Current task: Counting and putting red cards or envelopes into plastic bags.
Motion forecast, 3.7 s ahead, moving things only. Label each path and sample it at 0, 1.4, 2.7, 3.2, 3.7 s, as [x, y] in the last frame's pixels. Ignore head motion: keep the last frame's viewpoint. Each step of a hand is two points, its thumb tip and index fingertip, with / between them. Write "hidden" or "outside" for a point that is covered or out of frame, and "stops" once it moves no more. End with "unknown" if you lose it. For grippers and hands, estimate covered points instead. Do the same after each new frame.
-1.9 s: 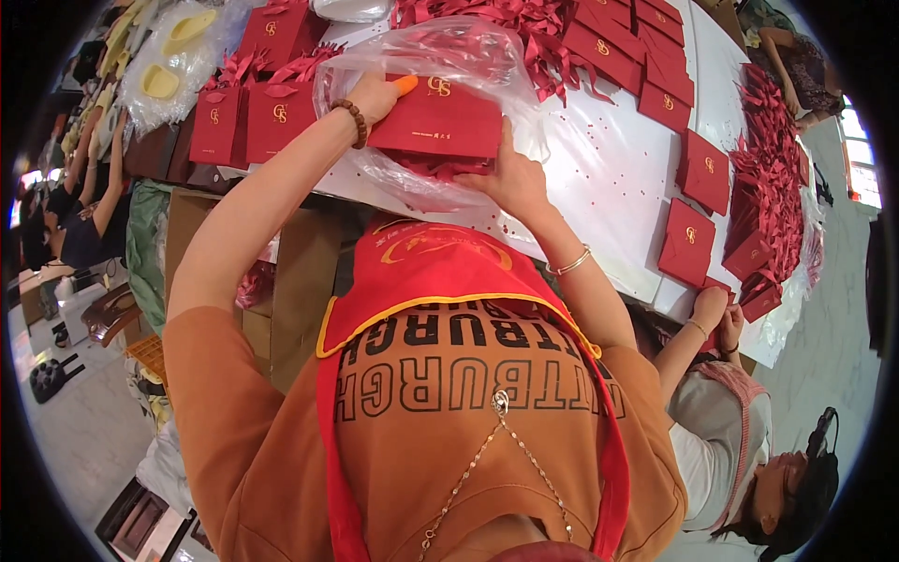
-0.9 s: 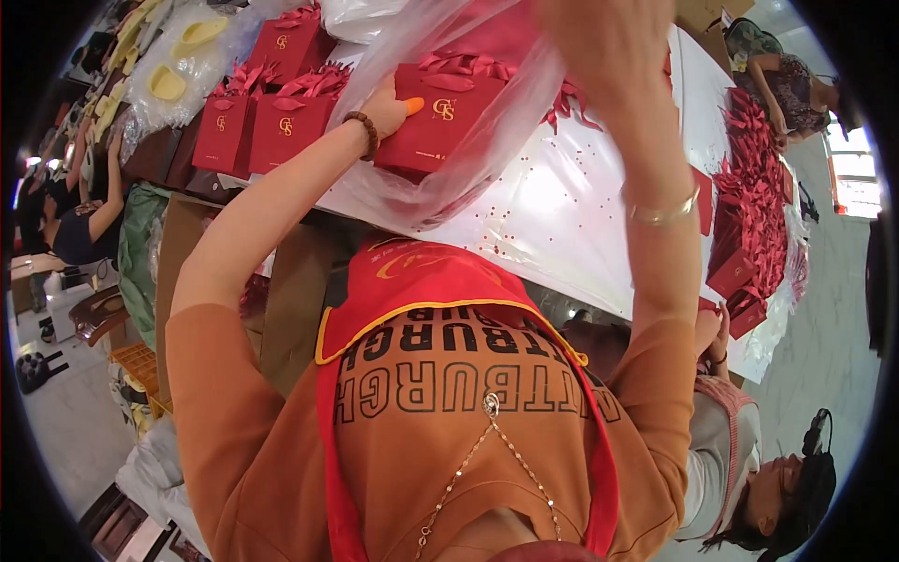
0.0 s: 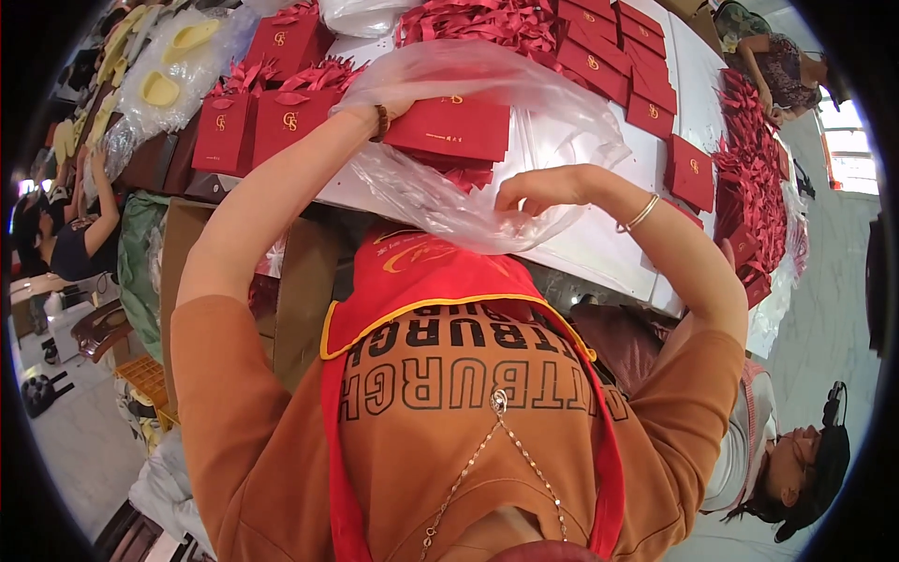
clear plastic bag: [492, 148] [464, 136] [464, 136] [466, 119] [456, 121]
left hand: [449, 77]/[447, 54] [448, 79]/[459, 74] [451, 79]/[451, 62] [490, 80]/[515, 76] [489, 74]/[482, 86]
right hand: [504, 210]/[499, 224] [479, 83]/[458, 98] [467, 102]/[461, 92] [465, 105]/[458, 96] [460, 102]/[486, 78]

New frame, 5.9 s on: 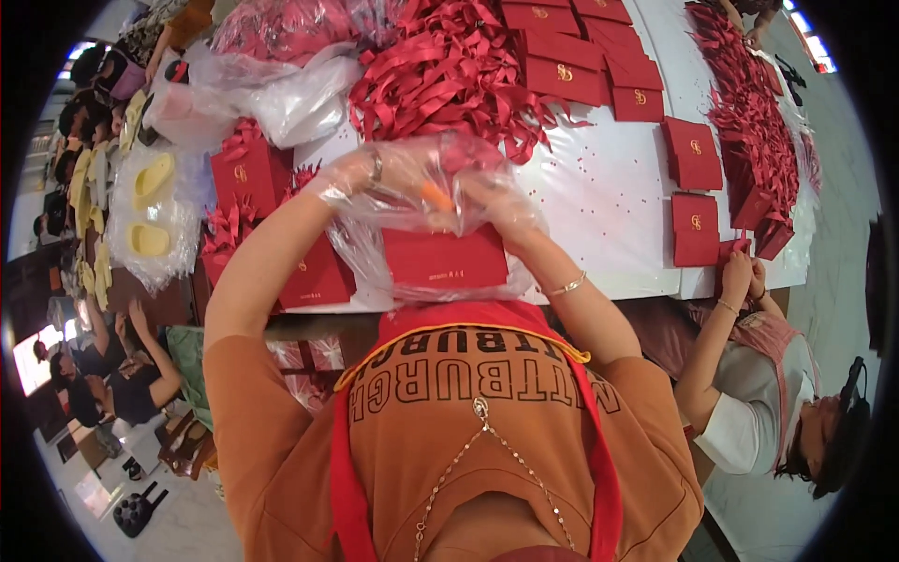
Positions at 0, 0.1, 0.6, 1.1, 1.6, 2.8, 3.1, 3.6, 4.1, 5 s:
stack of red paper gift bags: [316, 274] [316, 274] [316, 274] [316, 274] [316, 274] [316, 274] [307, 268] [323, 256] [326, 261] [294, 289]
left hand: [441, 210]/[468, 199] [439, 182]/[458, 154] [416, 236]/[407, 201] [442, 272]/[444, 233] [444, 256]/[444, 200] [306, 281]/[282, 281] [312, 264]/[274, 262] [328, 256]/[284, 240] [329, 256]/[326, 245] [313, 270]/[282, 253]
right hand: [463, 185]/[451, 187] [464, 179]/[454, 180] [468, 174]/[457, 169] [469, 169]/[457, 163] [503, 113]/[476, 119] [460, 252]/[451, 199] stops

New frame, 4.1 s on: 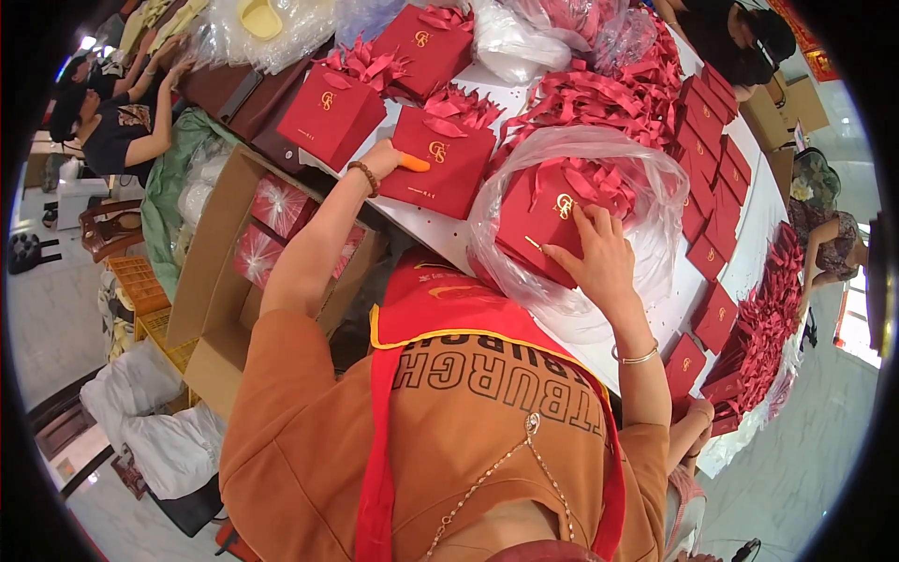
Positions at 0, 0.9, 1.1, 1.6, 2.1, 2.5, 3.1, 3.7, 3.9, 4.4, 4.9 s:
stack of red paper gift bags: [437, 164] [429, 156] [442, 97] [685, 107] [626, 39] [655, 43] [588, 91] [408, 10] [415, 25] [504, 144] [555, 236]
left hand: [425, 165]/[423, 155] [418, 160]/[410, 124] [386, 94]/[365, 47] [507, 12]/outside unknown
right hand: [552, 250]/[580, 208] [553, 248]/[581, 210] [559, 239]/[586, 205] [652, 155]/[773, 55] [695, 79]/[706, 33] [778, 56]/[783, 37] [742, 137]/[713, 60] [525, 202]/[526, 196] [532, 203]/[532, 197] [564, 160]/[567, 148] [604, 245]/[605, 236]

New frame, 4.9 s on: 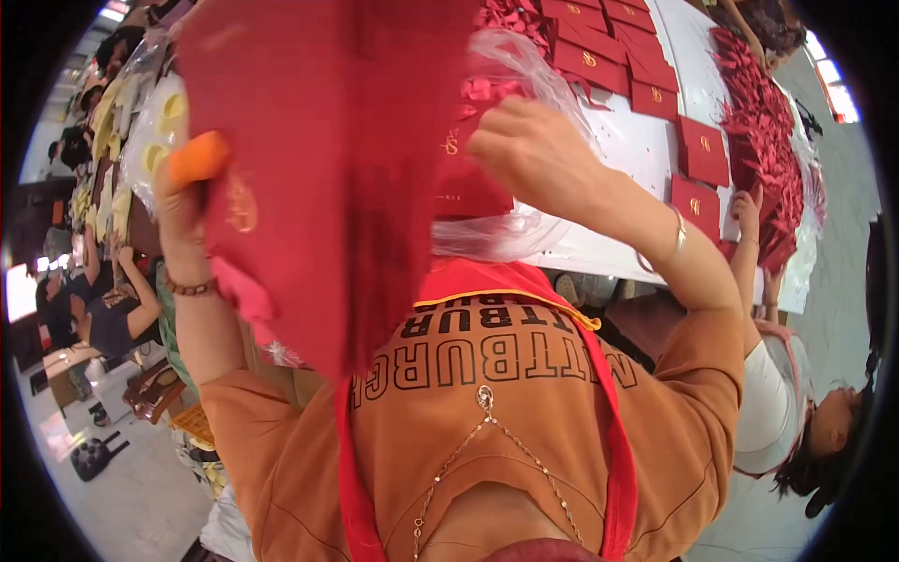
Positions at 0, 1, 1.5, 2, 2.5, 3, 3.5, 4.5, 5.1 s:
clear plastic bag: [513, 176] [478, 125] [479, 116] [460, 119] [478, 133] [502, 150] [492, 137] [458, 182] [466, 159]
stack of red paper gift bags: [323, 176] [449, 148] [451, 144] [448, 155] [458, 140] [454, 145] [447, 154] [474, 172] [463, 160]
left hand: [202, 142]/[225, 91] [410, 133]/[417, 121] [416, 129]/[422, 124] [422, 133]/[416, 121] [440, 135]/[423, 111] [442, 129]/[446, 118] [443, 124]/[452, 115] [433, 209]/[461, 198] [442, 193]/[463, 137]
right hand: [498, 148]/[493, 140] [536, 221]/[546, 150] [530, 179]/[538, 124] [504, 201]/[493, 149] [535, 199]/[542, 138] [559, 198]/[545, 160] [454, 176]/[456, 118] [469, 177]/[444, 132] [460, 153]/[429, 121]

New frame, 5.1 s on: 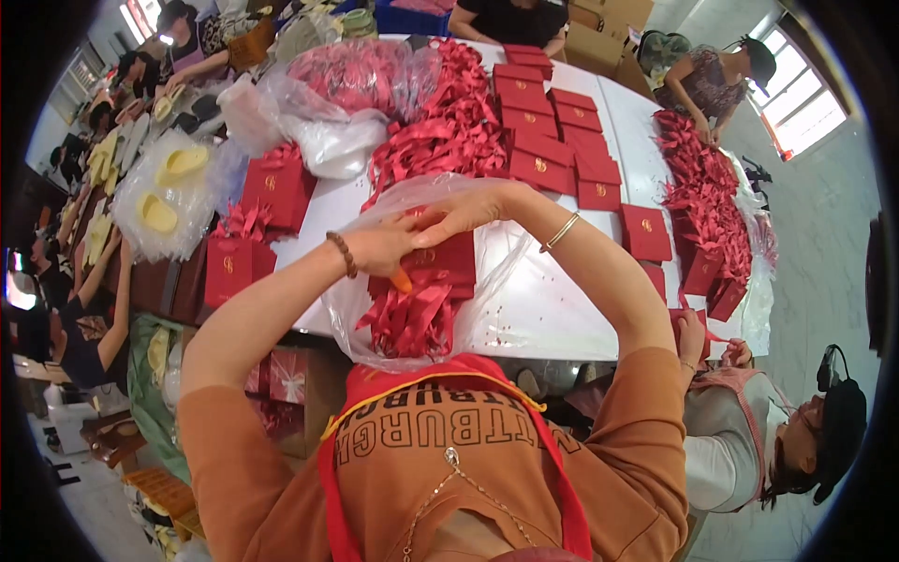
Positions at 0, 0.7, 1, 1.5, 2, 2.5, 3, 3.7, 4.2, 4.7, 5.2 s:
clear plastic bag: [428, 260] [453, 233] [453, 239] [424, 254] stops
stack of red paper gift bags: [235, 271] [235, 271] [235, 271] [235, 271] [246, 274] [256, 276] [254, 281] [301, 281] [215, 223] [453, 296] [470, 205]
left hand: [407, 288]/[427, 240] [402, 280]/[419, 245] [411, 289]/[425, 244] [359, 304]/[372, 284] [223, 260]/[213, 250] [240, 267]/[239, 267] [242, 274]/[244, 271] [292, 293]/[276, 261] [176, 240]/[167, 203] [424, 252]/[445, 233] [404, 169]/[437, 175]
right hand: [423, 253]/[399, 225] [433, 243]/[421, 210] [430, 295]/[430, 219] [425, 302]/[429, 248] [436, 300]/[432, 247] [440, 301]/[437, 247] [438, 303]/[437, 249] [431, 307]/[433, 251] [422, 306]/[429, 249] [412, 329]/[416, 277] [421, 300]/[416, 270]

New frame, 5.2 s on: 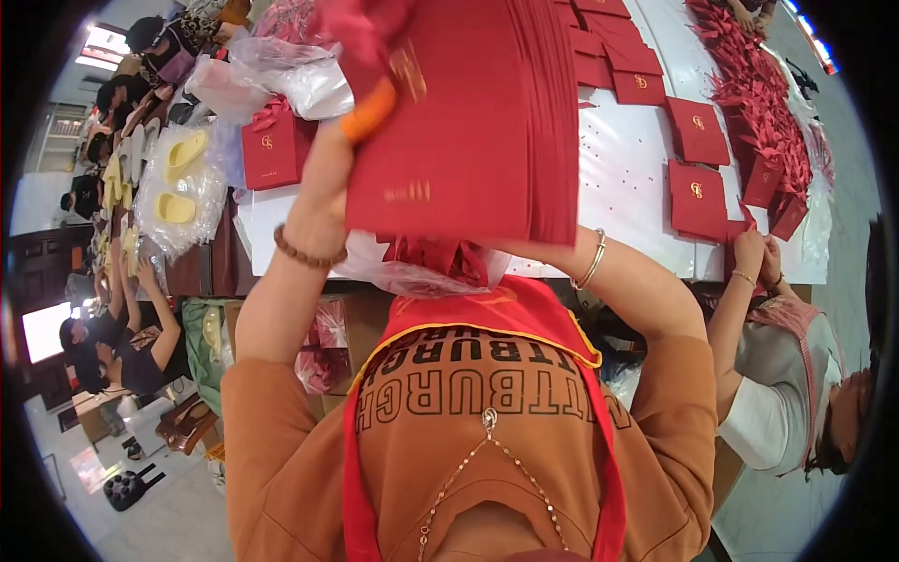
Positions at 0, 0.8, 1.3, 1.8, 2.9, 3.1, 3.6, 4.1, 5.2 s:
clear plastic bag: [421, 270] [421, 270] [421, 270] [421, 270] [421, 270] [421, 270] [421, 270] [421, 270] [460, 222]
stack of red paper gift bags: [457, 119] [401, 162] [398, 201] [398, 150] [380, 161] [399, 171] [384, 151] [374, 148] [408, 178]
left hand: [357, 103]/[400, 96] [345, 147]/[368, 140] [338, 176]/[362, 168] [343, 128]/[372, 126] [346, 144]/[362, 136] [362, 152]/[374, 135] [333, 140]/[361, 133] [320, 134]/[347, 123] [374, 161]/[372, 142]
right hand: [438, 232]/[425, 201] [425, 230]/[406, 188] [422, 234]/[416, 203] [427, 228]/[419, 201] [430, 232]/[417, 187] [432, 231]/[419, 193] [431, 242]/[422, 194] [433, 242]/[419, 190] [482, 162]/[482, 132]

